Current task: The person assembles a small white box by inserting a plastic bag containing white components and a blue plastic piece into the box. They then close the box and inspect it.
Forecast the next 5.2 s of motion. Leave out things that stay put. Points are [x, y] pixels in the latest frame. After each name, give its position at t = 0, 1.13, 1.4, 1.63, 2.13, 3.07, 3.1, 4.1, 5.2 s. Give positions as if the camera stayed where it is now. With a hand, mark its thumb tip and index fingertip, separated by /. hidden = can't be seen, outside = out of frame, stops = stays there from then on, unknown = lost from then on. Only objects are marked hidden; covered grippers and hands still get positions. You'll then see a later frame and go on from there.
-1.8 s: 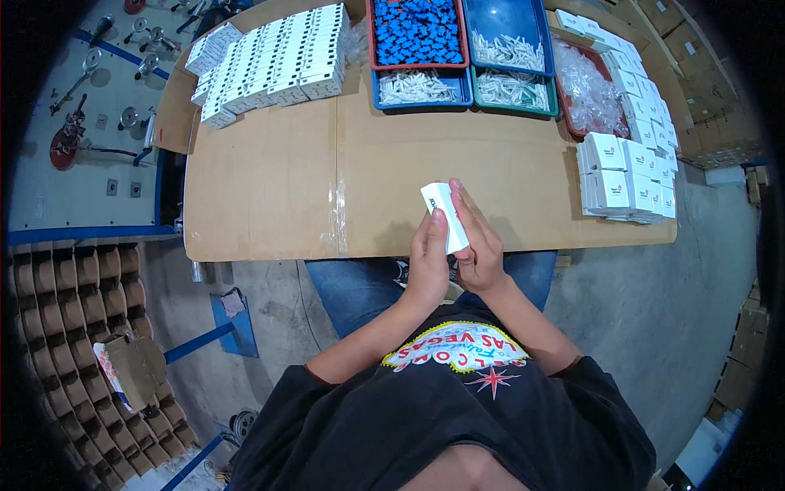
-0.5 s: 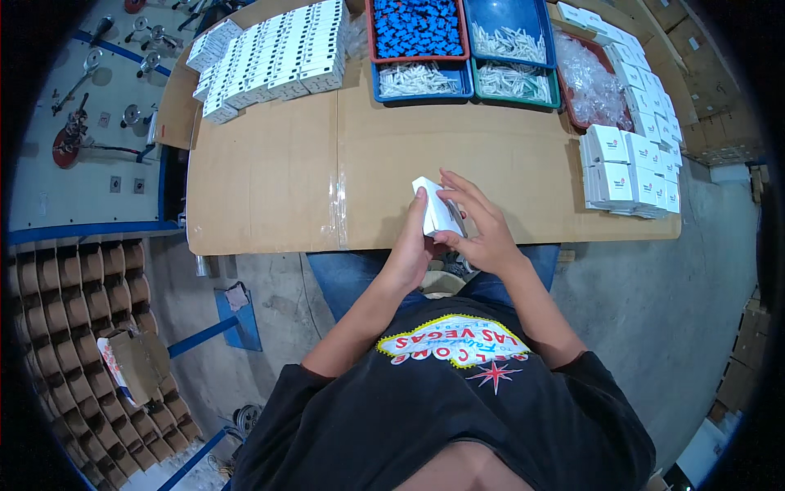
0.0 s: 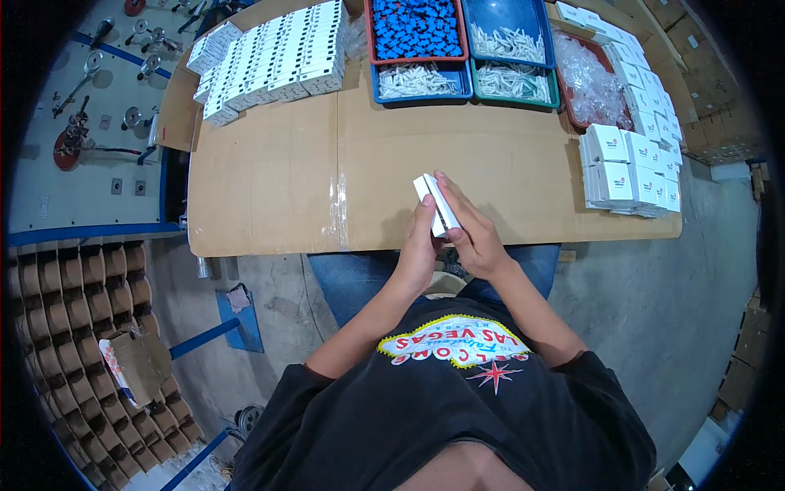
white plastic box base: [429, 206] [441, 220] [440, 226] [440, 228] [430, 210] [433, 206] [432, 204] [423, 182] [423, 182]
white square box lid: [443, 203] hidden hidden hidden [451, 212] [495, 186] [494, 188] [485, 185] [486, 181]
left hand: [425, 197]/[444, 193] [465, 258]/[423, 180] [462, 264]/[421, 188] [461, 267]/[418, 188] [408, 188]/[443, 183] [424, 203]/[415, 181] [428, 205]/[411, 179] [426, 208]/[402, 166] [432, 217]/[397, 172]
right hand: [448, 228]/[445, 181] [457, 212]/[435, 228] [458, 217]/[439, 237] [461, 215]/[440, 237] [431, 243]/[441, 179] [498, 179]/[497, 164] [496, 185]/[500, 166] [485, 202]/[480, 177] [594, 85]/[592, 84]

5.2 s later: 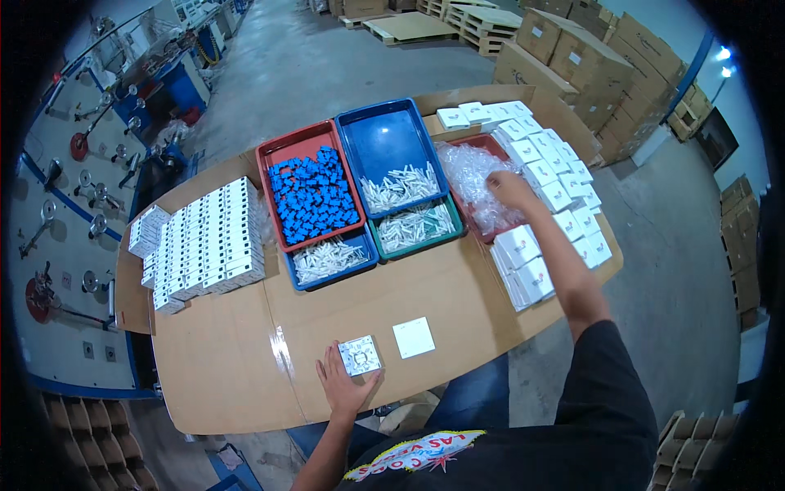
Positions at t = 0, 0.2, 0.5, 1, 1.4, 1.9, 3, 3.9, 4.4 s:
small clear plastic bag: hidden hidden hidden [497, 134] [484, 188] [388, 349] [372, 357] [379, 363] [379, 367]
left hand: [378, 374]/[335, 346] [380, 375]/[335, 346] [382, 374]/[338, 346] [380, 374]/[337, 346] [361, 369]/[327, 349] [372, 347]/[379, 345] [370, 363]/[367, 361] [374, 366]/[375, 362] [372, 366]/[373, 361]
right hand: [493, 187]/[491, 185] [504, 158]/[501, 157] [500, 154]/[498, 152] [502, 132]/[502, 135] [486, 190]/[483, 176] [397, 352]/[392, 332] [374, 360]/[377, 354] [383, 366]/[381, 361] [384, 362]/[380, 358]

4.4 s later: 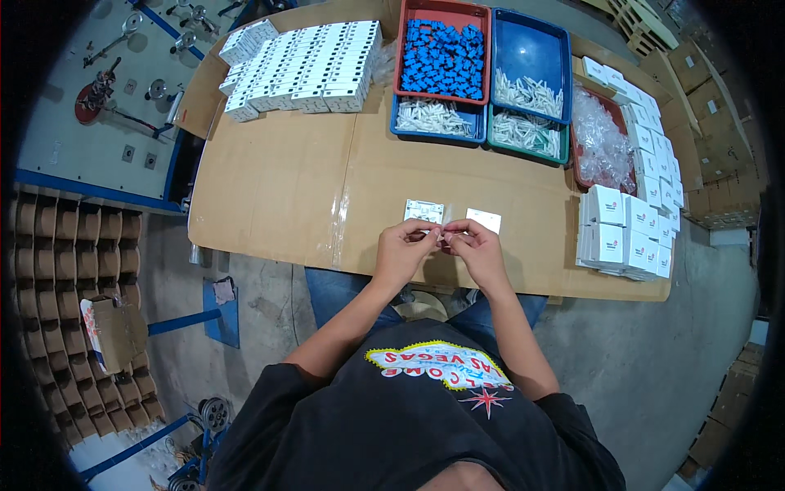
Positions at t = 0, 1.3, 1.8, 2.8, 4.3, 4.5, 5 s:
small clear plastic bag: [442, 237] [446, 228] [441, 231] [426, 226] [440, 234] [437, 239] [425, 229]
left hand: [437, 232]/[439, 228] [440, 237]/[438, 235] [434, 224]/[438, 223] [427, 221]/[429, 220] [435, 239]/[427, 210] [441, 250]/[441, 223] [437, 239]/[430, 215]
right hand: [448, 234]/[445, 229] [456, 223]/[456, 219] [450, 229]/[452, 216] [446, 233]/[437, 226] [452, 236]/[451, 232] [448, 239]/[448, 236] [468, 233]/[464, 225]

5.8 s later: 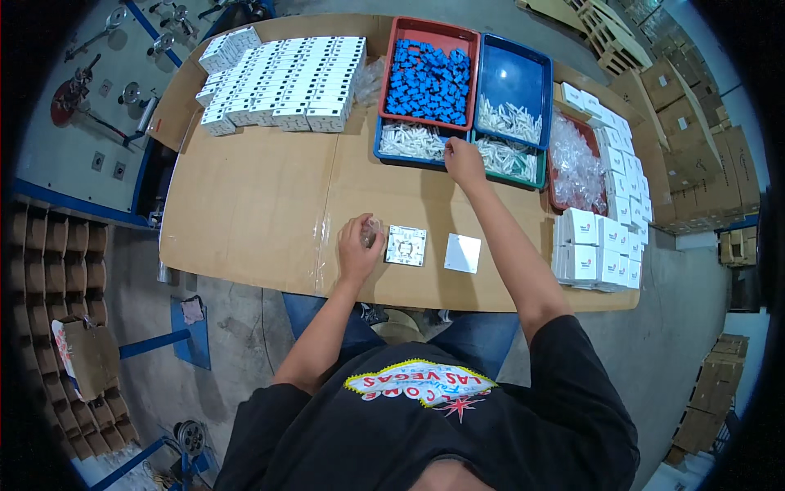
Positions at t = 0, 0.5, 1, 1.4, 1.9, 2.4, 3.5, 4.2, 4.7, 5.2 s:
small clear plastic bag: [369, 232] [373, 234] [376, 234] [376, 234] [373, 233] [365, 254] [389, 266] [433, 260] [427, 266] [427, 269]
small white plastic component: hidden hidden [455, 143] [420, 195] [394, 222] hidden hidden hidden hidden hidden
small white plastic component: hidden hidden hidden hidden hidden hidden [531, 139] [458, 227] [428, 254] [424, 260]
left hand: [378, 233]/[369, 217] [384, 235]/[374, 219] [386, 235]/[376, 217] [387, 234]/[376, 215] [385, 233]/[375, 215] [358, 244]/[372, 243] [372, 242]/[404, 254] [423, 235]/[454, 249] [418, 244]/[445, 252] [417, 246]/[442, 254]
right hand: [445, 151]/[447, 149] [441, 150]/[445, 146] [452, 142]/[455, 135] [418, 186]/[419, 185] [403, 216]/[404, 217] [483, 184]/[482, 182] [530, 140]/[531, 141] [468, 228]/[466, 219] [440, 251]/[438, 246] [432, 250]/[426, 249]

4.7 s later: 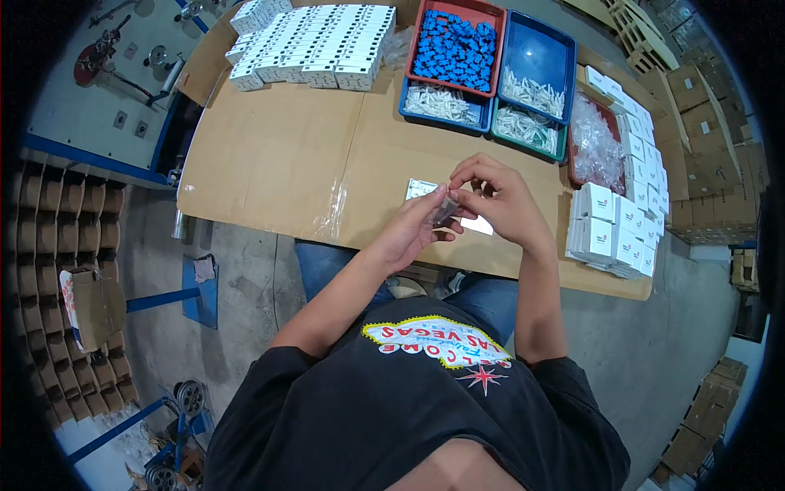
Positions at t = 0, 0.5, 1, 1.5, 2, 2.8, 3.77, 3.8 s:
small clear plastic bag: [445, 209] [446, 213] [442, 209] [434, 207] [433, 203] [421, 204] stops
left hand: [438, 185]/[464, 199] [437, 189]/[462, 202] [429, 182]/[462, 198] [421, 183]/[455, 198] [419, 180]/[452, 196] [409, 180]/[443, 190] stops
right hand: [460, 193]/[458, 189] [452, 190]/[446, 192] [455, 181]/[442, 186] [485, 170]/[478, 173] [542, 144]/[542, 142] [515, 135]/[517, 134] stops

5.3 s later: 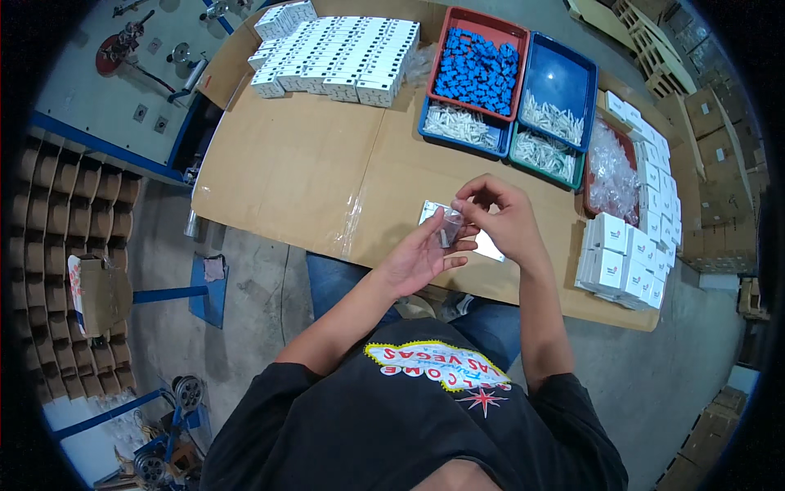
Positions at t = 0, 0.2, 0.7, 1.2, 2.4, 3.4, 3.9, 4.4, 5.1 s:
small clear plastic bag: [450, 227] [447, 228] [443, 233] [426, 240] [437, 219] [450, 242] [421, 240] [425, 228] [438, 218]
small white plastic component: hidden hidden hidden [499, 131] [455, 190] hidden hidden hidden hidden
small white plastic component: hidden hidden hidden hidden hidden hidden hidden [559, 131] [470, 180]
left hand: [434, 209]/[467, 219] [431, 209]/[465, 217] [431, 214]/[459, 223] [411, 219]/[445, 230] [420, 194]/[459, 204] [450, 238]/[464, 238] [416, 217]/[437, 232] [413, 206]/[438, 220] [423, 186]/[460, 203]
right hand: [460, 205]/[462, 199] [458, 208]/[455, 206] [457, 204]/[441, 212] [502, 137]/[498, 133] [460, 184]/[459, 176] [498, 192]/[488, 192] [555, 135]/[557, 137] [559, 131]/[561, 134] [487, 182]/[486, 173]

